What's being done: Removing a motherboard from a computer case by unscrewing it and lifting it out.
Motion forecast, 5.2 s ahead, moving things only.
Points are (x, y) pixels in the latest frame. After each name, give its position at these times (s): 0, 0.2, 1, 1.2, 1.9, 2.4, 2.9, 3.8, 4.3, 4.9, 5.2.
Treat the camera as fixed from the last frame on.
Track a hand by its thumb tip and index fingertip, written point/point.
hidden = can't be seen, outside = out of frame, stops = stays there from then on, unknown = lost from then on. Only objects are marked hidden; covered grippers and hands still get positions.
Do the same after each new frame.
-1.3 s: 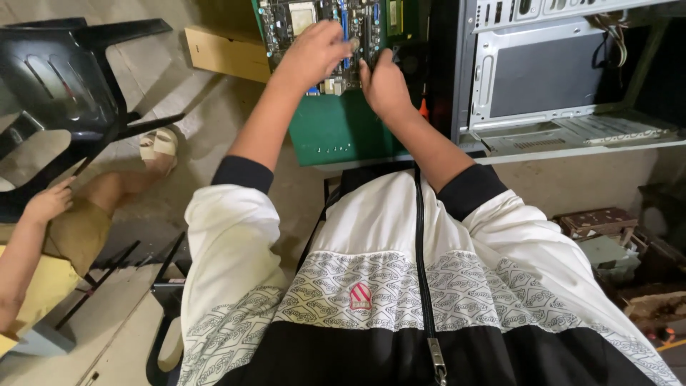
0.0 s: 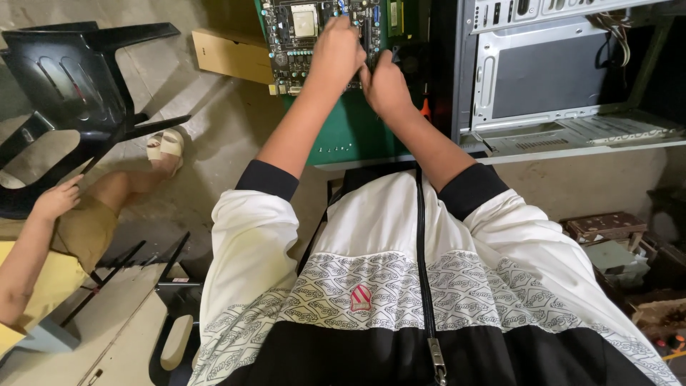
silver coin cell battery: (353, 47) (353, 47) (353, 47) (353, 47) (353, 47) (353, 47) hidden hidden hidden (322, 125) (337, 123)
left hand: (355, 47)/(354, 44) (353, 55)/(344, 54) (345, 51)/(333, 57) (348, 51)/(328, 58) (348, 52)/(338, 59) (352, 46)/(340, 62) (350, 48)/(343, 48) (349, 52)/(348, 41) (348, 51)/(344, 46) (318, 126)/(317, 132) (336, 132)/(335, 113)
right hand: (362, 64)/(377, 68) (361, 63)/(377, 67) (359, 63)/(373, 68) (358, 64)/(372, 68) (358, 65)/(373, 69) (358, 65)/(372, 71) (361, 64)/(375, 66) (356, 65)/(373, 68) (354, 65)/(371, 69) (357, 65)/(372, 64) (384, 81)/(381, 80)

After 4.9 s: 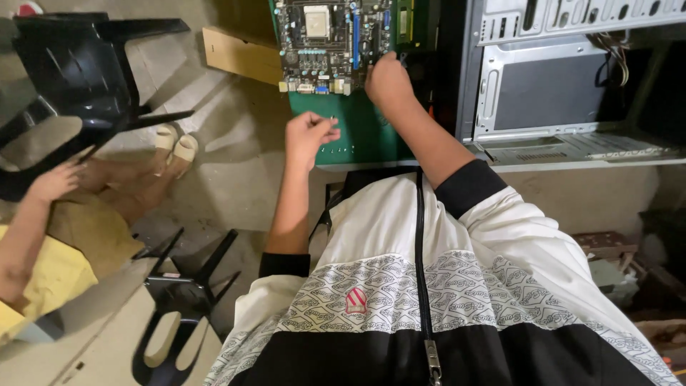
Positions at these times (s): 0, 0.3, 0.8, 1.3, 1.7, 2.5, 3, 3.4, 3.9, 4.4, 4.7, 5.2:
silver coin cell battery: (333, 121) (347, 121) (358, 112) stops
left hand: (329, 122)/(327, 128) (345, 130)/(346, 111) (352, 118)/(355, 103) (301, 91)/(291, 78) (308, 94)/(300, 84) (286, 94)/(271, 90) (471, 123)/(439, 95) (464, 127)/(434, 96) (477, 120)/(449, 95) (412, 121)/(408, 117) (402, 138)/(391, 139) (413, 143)/(411, 128)
right hand: (370, 65)/(385, 66) (395, 83)/(392, 82) (370, 109)/(387, 94) (554, 152)/(549, 164) (681, 158)/(675, 169) outside outside outside outside (561, 165)/(569, 151) (569, 144)/(576, 146) (570, 141)/(574, 147)

